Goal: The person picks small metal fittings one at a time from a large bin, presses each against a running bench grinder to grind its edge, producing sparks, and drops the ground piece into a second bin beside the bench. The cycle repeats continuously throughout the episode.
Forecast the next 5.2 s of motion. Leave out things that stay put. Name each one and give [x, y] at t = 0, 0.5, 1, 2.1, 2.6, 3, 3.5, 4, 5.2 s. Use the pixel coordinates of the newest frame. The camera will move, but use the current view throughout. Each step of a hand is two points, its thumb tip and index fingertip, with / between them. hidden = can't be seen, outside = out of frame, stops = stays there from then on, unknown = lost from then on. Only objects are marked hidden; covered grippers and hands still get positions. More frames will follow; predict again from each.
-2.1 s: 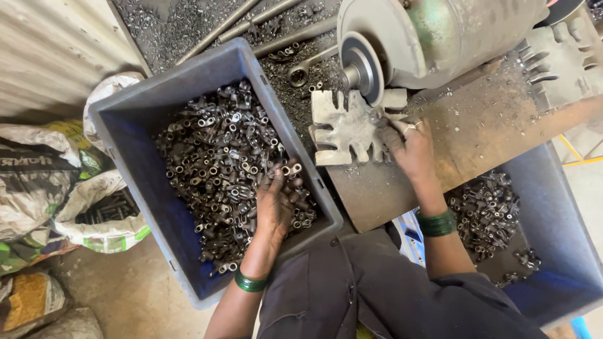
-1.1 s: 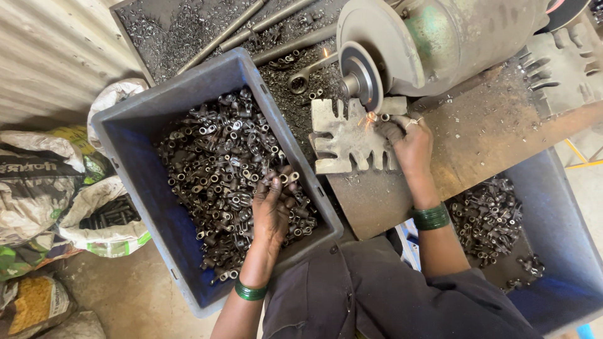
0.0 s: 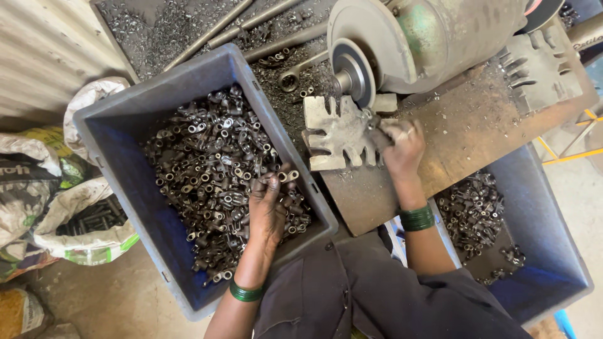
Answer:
small metal fitting: [287, 176] [282, 182] [298, 179] [382, 112] [377, 124] [373, 115] [369, 111] [382, 117] hidden
left hand: [273, 178]/[275, 176] [260, 175]/[269, 174] [292, 184]/[296, 171] [204, 162]/[175, 152] [196, 154]/[170, 152] [195, 156]/[171, 151] [193, 155]/[173, 150] [183, 152]/[173, 150] [286, 183]/[280, 175]
right hand: [375, 130]/[383, 126] [370, 128]/[382, 124] [478, 162]/[488, 165] [386, 123]/[390, 118] [385, 133]/[388, 124] [376, 125]/[382, 118] [373, 120]/[379, 114] [378, 131]/[388, 132] [318, 196]/[314, 192]

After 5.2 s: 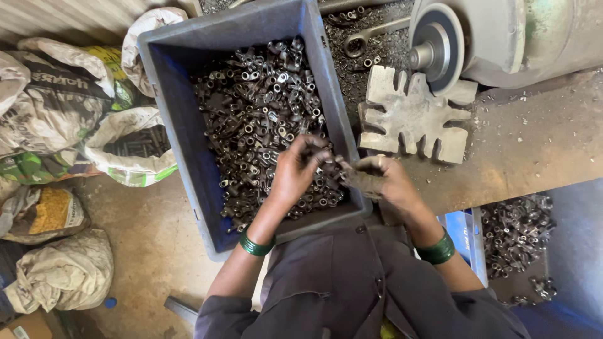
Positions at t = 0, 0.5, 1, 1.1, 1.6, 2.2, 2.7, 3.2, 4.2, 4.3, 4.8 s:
small metal fitting: [337, 165] [441, 128] [439, 116] [439, 109] [438, 103] [436, 98] [449, 109] hidden hidden hidden hidden
small metal fitting: hidden hidden hidden hidden hidden hidden hidden [319, 149] [435, 112] [438, 106] [437, 99]
left hand: [325, 154]/[321, 144] [282, 132]/[286, 129] [288, 173]/[296, 160] [289, 175]/[294, 161] [297, 175]/[290, 146] [295, 170]/[288, 158] [294, 170]/[290, 153] [320, 155]/[319, 140] [257, 121]/[222, 103] [254, 120]/[227, 104] [243, 109]/[233, 104]
right hand: [354, 176]/[351, 170] [435, 133]/[446, 127] [436, 129]/[449, 123] [435, 124]/[449, 115] [439, 113]/[448, 108] [438, 107]/[448, 102] [440, 119]/[451, 124] [581, 184]/[597, 182] [436, 124]/[447, 115] [437, 119]/[448, 110] [437, 108]/[447, 101]

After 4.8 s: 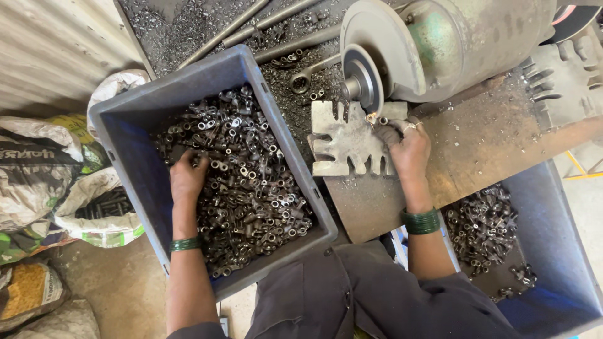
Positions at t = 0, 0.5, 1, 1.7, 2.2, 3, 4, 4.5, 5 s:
handful of metal fittings: [196, 160] [234, 179] [283, 208] [306, 214] [275, 211] [277, 214] [293, 221] [292, 220] [282, 203]
small metal fitting: hidden hidden hidden [331, 186] [382, 128] [377, 121] hidden hidden hidden
small metal fitting: hidden hidden hidden hidden hidden hidden [312, 208] [363, 159] [380, 128]
left hand: [207, 155]/[197, 152] [220, 162]/[231, 159] [272, 185]/[289, 183] [298, 192]/[302, 193] [269, 196]/[276, 191] [273, 200]/[285, 181] [298, 204]/[308, 195] [293, 198]/[308, 191] [271, 190]/[282, 181]
right hand: [380, 128]/[388, 120] [376, 135]/[388, 131] [461, 186]/[468, 178] [352, 190]/[349, 185] [380, 141]/[387, 132] [378, 133]/[389, 125] [319, 224]/[316, 194] [371, 169]/[375, 158] [380, 141]/[388, 131]

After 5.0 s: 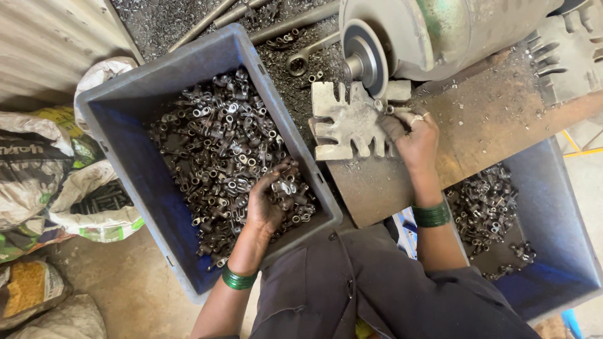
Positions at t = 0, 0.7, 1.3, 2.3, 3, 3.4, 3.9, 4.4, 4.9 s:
handful of metal fittings: [285, 188] [286, 185] [289, 183] [296, 195] [290, 189] stops
small metal fitting: hidden hidden hidden [308, 188] [384, 120] [388, 115] [378, 118] [378, 102] [375, 101]
left hand: [274, 176]/[284, 166] [272, 179]/[280, 169] [275, 179]/[276, 165] [292, 178]/[296, 167] [284, 179]/[288, 168] [281, 180]/[285, 168] [282, 178]/[285, 168] [292, 185]/[291, 172] [289, 185]/[293, 169]
right hand: [384, 121]/[392, 110] [385, 110]/[388, 102] [386, 114]/[397, 106] [302, 208]/[300, 175] [395, 127]/[389, 113] [371, 126]/[396, 115] [372, 131]/[387, 123] [379, 112]/[384, 107] [375, 111]/[385, 106]

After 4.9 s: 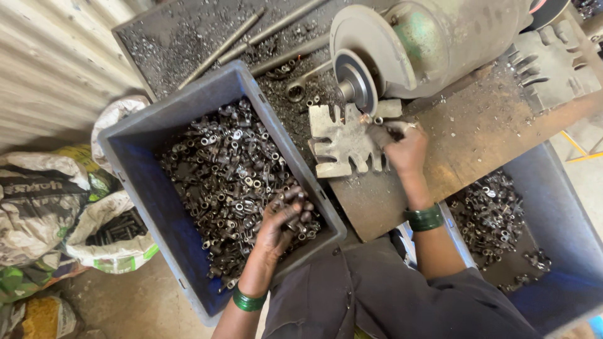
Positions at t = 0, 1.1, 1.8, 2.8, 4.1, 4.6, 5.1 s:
handful of metal fittings: [296, 213] [301, 215] [296, 217] [302, 214] [280, 205] [285, 200] [299, 213]
small metal fitting: hidden [321, 206] [377, 137] [374, 118] hidden hidden hidden
small metal fitting: hidden hidden hidden hidden [294, 202] [298, 198] [360, 139]
left hand: [296, 205]/[299, 190] [305, 214]/[301, 199] [278, 188]/[294, 196] [294, 200]/[300, 195] [288, 191]/[293, 194] [292, 189]/[295, 189] [296, 194]/[301, 189]
right hand: [374, 129]/[383, 124] [334, 223]/[326, 195] [376, 147]/[387, 140] [379, 128]/[388, 118] [305, 215]/[307, 197] [303, 214]/[305, 191] [360, 155]/[366, 143]

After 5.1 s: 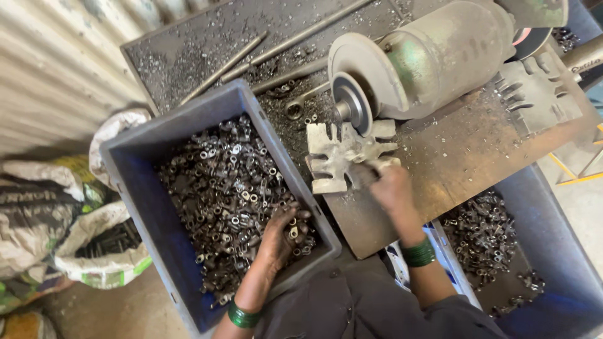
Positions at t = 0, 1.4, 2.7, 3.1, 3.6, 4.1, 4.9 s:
small metal fitting: [356, 158] [381, 144] hidden hidden hidden hidden hidden
small metal fitting: hidden [313, 213] [373, 145] [372, 139] [370, 137] [363, 140] [356, 137]
left hand: [292, 210]/[298, 205] [305, 220]/[308, 206] [204, 152]/[168, 147] [202, 154]/[165, 145] [201, 159]/[161, 148] [199, 156]/[170, 150] [193, 153]/[170, 144]
right hand: [356, 173]/[362, 162] [378, 156]/[392, 152] [375, 157]/[381, 146] [377, 148]/[382, 141] [376, 146]/[382, 139] [370, 147]/[379, 137] [360, 148]/[369, 141]

